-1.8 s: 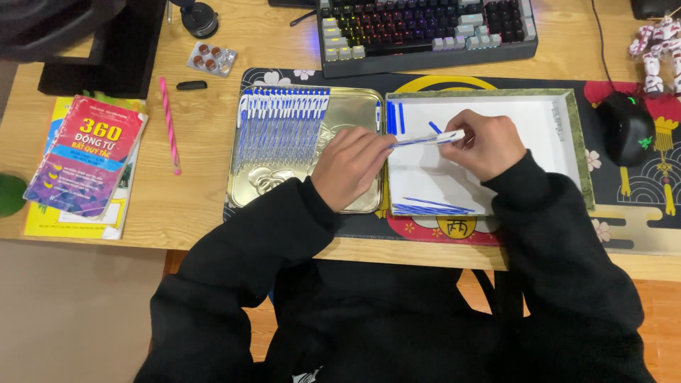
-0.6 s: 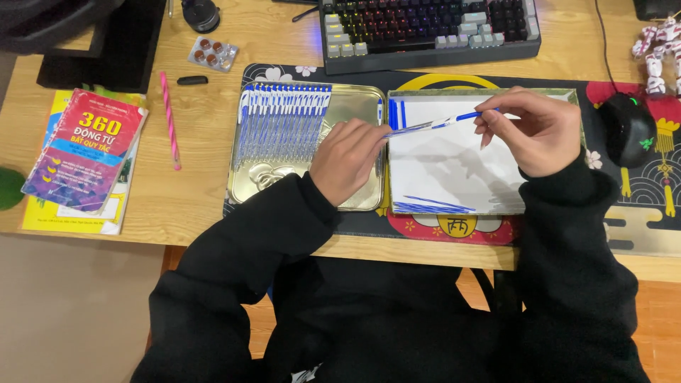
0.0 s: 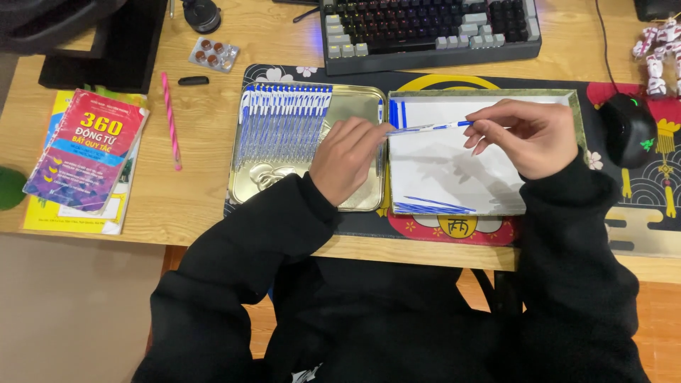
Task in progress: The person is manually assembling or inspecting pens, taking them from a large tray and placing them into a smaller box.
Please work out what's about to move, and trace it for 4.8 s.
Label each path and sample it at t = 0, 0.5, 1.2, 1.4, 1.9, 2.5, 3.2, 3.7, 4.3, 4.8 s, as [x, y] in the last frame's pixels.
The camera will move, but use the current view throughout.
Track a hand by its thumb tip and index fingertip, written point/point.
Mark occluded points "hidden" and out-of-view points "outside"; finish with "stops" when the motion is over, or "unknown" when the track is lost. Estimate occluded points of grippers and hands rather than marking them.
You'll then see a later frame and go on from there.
clear pen with white clip: [418, 129] [417, 133] [433, 155] [432, 154] [425, 156] [428, 149] [355, 118] [332, 112] [333, 110] [332, 103]
blue pen plunger: [464, 123] [450, 133] [468, 157] [467, 157] [466, 149] [464, 140] hidden hidden hidden hidden
left hand: [379, 143]/[390, 129] [371, 143]/[389, 132] [382, 154]/[404, 145] [384, 154]/[404, 145] [383, 156]/[403, 145] [395, 163]/[405, 150] [358, 140]/[362, 107] [331, 140]/[327, 119] [327, 123]/[328, 106] [336, 121]/[331, 119]
right hand: [472, 125]/[467, 118] [459, 139]/[452, 123] [453, 168]/[433, 147] [483, 146]/[432, 151] [455, 162]/[430, 157] [431, 146]/[431, 143] [445, 124]/[437, 107] [436, 131]/[427, 136] [433, 134]/[426, 140] [432, 153]/[427, 160]

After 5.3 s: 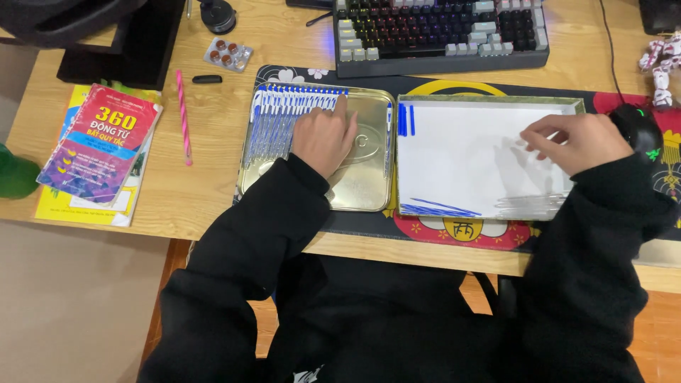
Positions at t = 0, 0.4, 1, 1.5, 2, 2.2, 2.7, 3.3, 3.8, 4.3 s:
clear pen with white clip: [529, 198] [529, 198] [523, 202] [519, 199] [517, 164] [507, 154] [436, 172] [441, 167] [442, 156] [442, 155]
left hand: [355, 116]/[342, 97] [355, 116]/[346, 94] [353, 117]/[351, 95] [355, 117]/[352, 100] [351, 118]/[351, 106] [361, 122]/[365, 116] [406, 171]/[418, 154] [405, 169]/[416, 161] [393, 153]/[409, 149] [392, 152]/[409, 148]
right hand: [525, 135]/[528, 138] [510, 201]/[494, 187] [507, 203]/[497, 186] [503, 203]/[492, 189] [500, 171]/[497, 161] [489, 160]/[485, 149] [437, 178]/[427, 175] [437, 178]/[435, 170] [563, 121]/[581, 118] [553, 149]/[575, 155]

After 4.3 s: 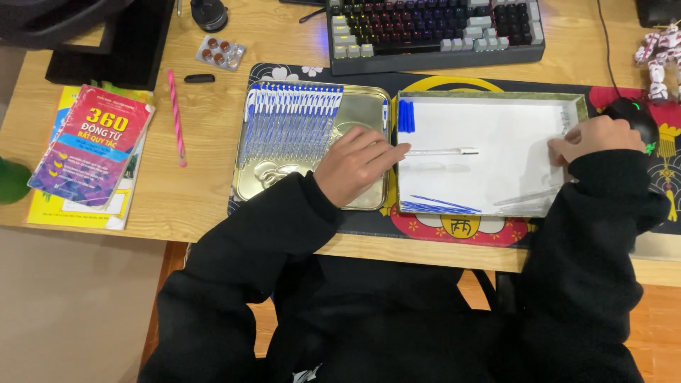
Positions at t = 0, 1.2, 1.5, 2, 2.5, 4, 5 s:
clear pen with white clip: [438, 152] [437, 151] [436, 151] [435, 150] [436, 149] [438, 134] [436, 135]
small metal spring: hidden hidden hidden [547, 136] [535, 137] [482, 128] [477, 129]
right hand: [549, 143]/[572, 150] [551, 128]/[561, 135] [550, 126]/[562, 132] [553, 140]/[560, 147] [539, 127]/[557, 127] [487, 133]/[481, 125] [487, 136]/[480, 127]

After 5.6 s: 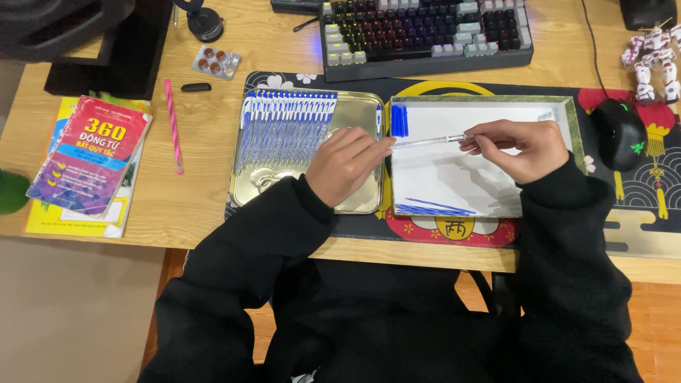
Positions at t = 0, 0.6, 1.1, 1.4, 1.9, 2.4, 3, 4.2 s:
clear pen with white clip: [426, 141] [427, 138] [427, 142] [426, 143] [420, 150] [423, 148] [421, 147] [414, 125]
blue ink refill: [439, 205] [439, 205] [439, 205] [439, 205] [439, 205] [437, 205] [435, 191] [501, 120]
left hand: [387, 153]/[391, 142] [387, 152]/[389, 141] [387, 154]/[391, 141] [387, 152]/[389, 142] [385, 157]/[394, 147] [383, 155]/[393, 145] [381, 155]/[390, 145] [375, 143]/[381, 132]
right hand: [476, 141]/[467, 132] [475, 142]/[467, 131] [474, 142]/[466, 131] [467, 153]/[457, 132] [442, 180]/[431, 154] [429, 209]/[429, 204] [438, 191]/[432, 188] [523, 116]/[510, 120]

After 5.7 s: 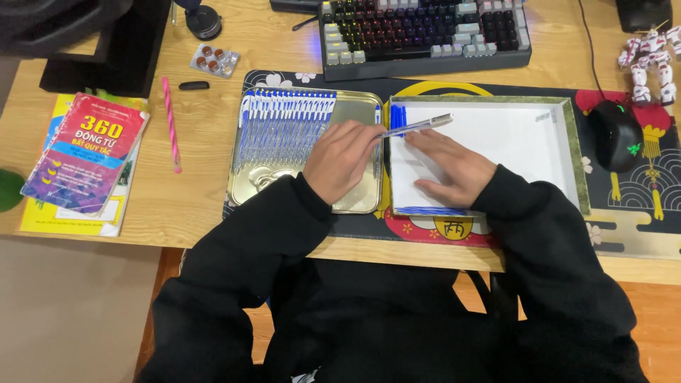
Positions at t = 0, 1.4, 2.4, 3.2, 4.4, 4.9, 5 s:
blue pen plunger: hidden [448, 146] [460, 128] [473, 130] [472, 127] [479, 126] [479, 126]
left hand: [376, 142]/[388, 130] [377, 144]/[387, 133] [376, 143]/[383, 132] [378, 142]/[378, 134] stops
right hand: [417, 181]/[407, 143] [440, 151]/[437, 143] [464, 132]/[462, 126] [471, 129]/[466, 125] [465, 131]/[457, 125] [475, 129]/[466, 126] [475, 128]/[466, 124]

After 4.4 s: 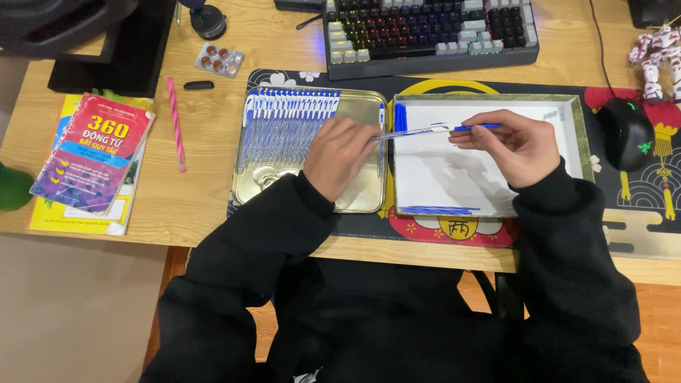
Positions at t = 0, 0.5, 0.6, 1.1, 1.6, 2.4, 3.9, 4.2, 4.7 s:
clear pen with white clip: [412, 132] [422, 133] [422, 133] [424, 135] [419, 135] [420, 152] [427, 165] [429, 164] [430, 154]
blue pen plunger: [477, 127] [484, 125] [484, 125] [482, 129] [473, 135] [466, 163] hidden hidden [471, 155]
left hand: [377, 142]/[379, 137] [381, 145]/[383, 139] [381, 144]/[383, 139] [385, 149]/[385, 141] [379, 139]/[376, 139] [381, 144]/[380, 148] [387, 158]/[387, 159] [389, 162]/[388, 161] [391, 161]/[393, 156]
right hand: [470, 131]/[462, 124] [479, 128]/[471, 125] [480, 128]/[471, 123] [475, 134]/[465, 124] [468, 143]/[454, 131] [478, 167]/[432, 152] [441, 178]/[428, 162] [443, 172]/[430, 160] [447, 161]/[440, 142]

